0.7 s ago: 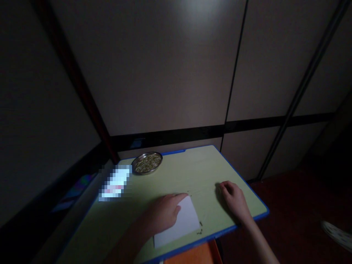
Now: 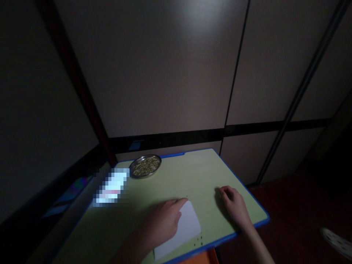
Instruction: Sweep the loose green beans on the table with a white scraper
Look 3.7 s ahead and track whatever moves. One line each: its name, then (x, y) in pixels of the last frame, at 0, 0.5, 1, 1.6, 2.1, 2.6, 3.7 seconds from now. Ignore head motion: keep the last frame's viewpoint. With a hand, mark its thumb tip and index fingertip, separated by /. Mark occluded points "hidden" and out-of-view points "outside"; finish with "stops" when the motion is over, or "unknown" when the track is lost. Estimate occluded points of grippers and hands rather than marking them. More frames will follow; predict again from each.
white plastic scraper: (180, 230) (179, 232) (177, 230) (175, 229) (179, 231) (175, 236) (177, 230)

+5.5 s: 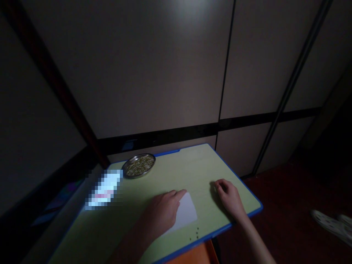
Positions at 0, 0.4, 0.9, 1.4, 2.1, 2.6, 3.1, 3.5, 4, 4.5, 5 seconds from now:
white plastic scraper: hidden (185, 211) (187, 202) (184, 204) (187, 226) (186, 229) (185, 230) (164, 216) (128, 216) (167, 204) (174, 221)
loose green beans: (196, 234) (196, 234) (196, 234) (196, 234) (197, 239) (198, 240) (188, 230) (180, 222) (168, 210) stops
right hand: (216, 184)/(214, 187) (217, 184)/(215, 187) (217, 184)/(215, 187) (217, 184)/(215, 186) (217, 185)/(215, 186) (217, 184)/(215, 187) (217, 185)/(215, 187) (216, 185)/(215, 187) (215, 186)/(215, 188) (215, 186)/(214, 188) (185, 218)/(185, 216)

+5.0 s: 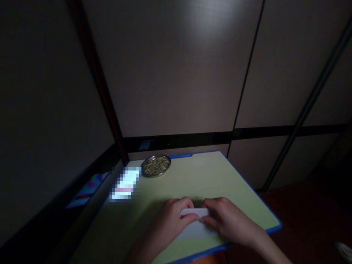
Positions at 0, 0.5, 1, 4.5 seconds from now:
white plastic scraper: (194, 222) (227, 215) (224, 232) (216, 199)
left hand: (195, 215)/(191, 216) (154, 192)/(152, 199) (154, 194)/(153, 202) (136, 195)/(136, 202)
right hand: (205, 221)/(204, 219) (233, 208)/(228, 193) (230, 220)/(226, 204) (221, 192)/(225, 184)

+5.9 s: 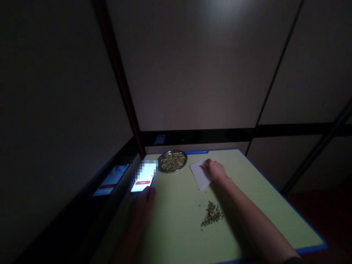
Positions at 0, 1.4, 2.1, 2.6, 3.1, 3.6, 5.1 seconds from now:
white plastic scraper: (202, 175) (193, 181) (182, 195) (199, 177) (198, 177) (199, 177) (189, 192)
left hand: (153, 189)/(154, 196) (153, 190)/(153, 198) (137, 196)/(139, 205) (130, 205)/(133, 213) (132, 205)/(133, 214) (133, 205)/(134, 215) (134, 205)/(136, 212)
right hand: (202, 166)/(208, 165) (193, 172)/(198, 172) (178, 185)/(185, 182) (197, 167)/(203, 168) (199, 167)/(203, 167) (199, 167)/(203, 168) (185, 182)/(192, 180)

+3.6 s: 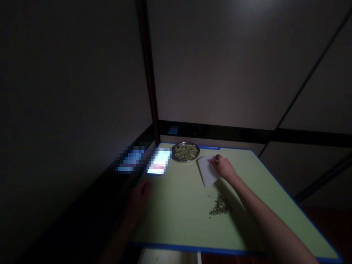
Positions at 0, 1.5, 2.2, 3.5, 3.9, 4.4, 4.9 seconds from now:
white plastic scraper: (210, 170) (199, 182) (182, 205) (176, 225) (176, 232) (219, 169) (237, 184)
right hand: (211, 161)/(215, 162) (197, 172)/(203, 172) (175, 195)/(182, 189) (166, 217)/(172, 206) (163, 227)/(170, 218) (219, 160)/(222, 163) (236, 169)/(235, 169)

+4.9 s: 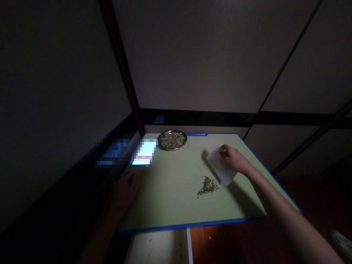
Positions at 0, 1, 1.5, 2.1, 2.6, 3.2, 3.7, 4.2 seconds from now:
white plastic scraper: (222, 166) (209, 160) (212, 161) (226, 164) (241, 159) (233, 166) (236, 177) (229, 188)
right hand: (221, 152)/(221, 152) (209, 150)/(210, 148) (212, 151)/(213, 150) (228, 155)/(228, 154) (241, 146)/(240, 146) (226, 154)/(232, 156) (227, 165)/(232, 166) (219, 176)/(225, 175)

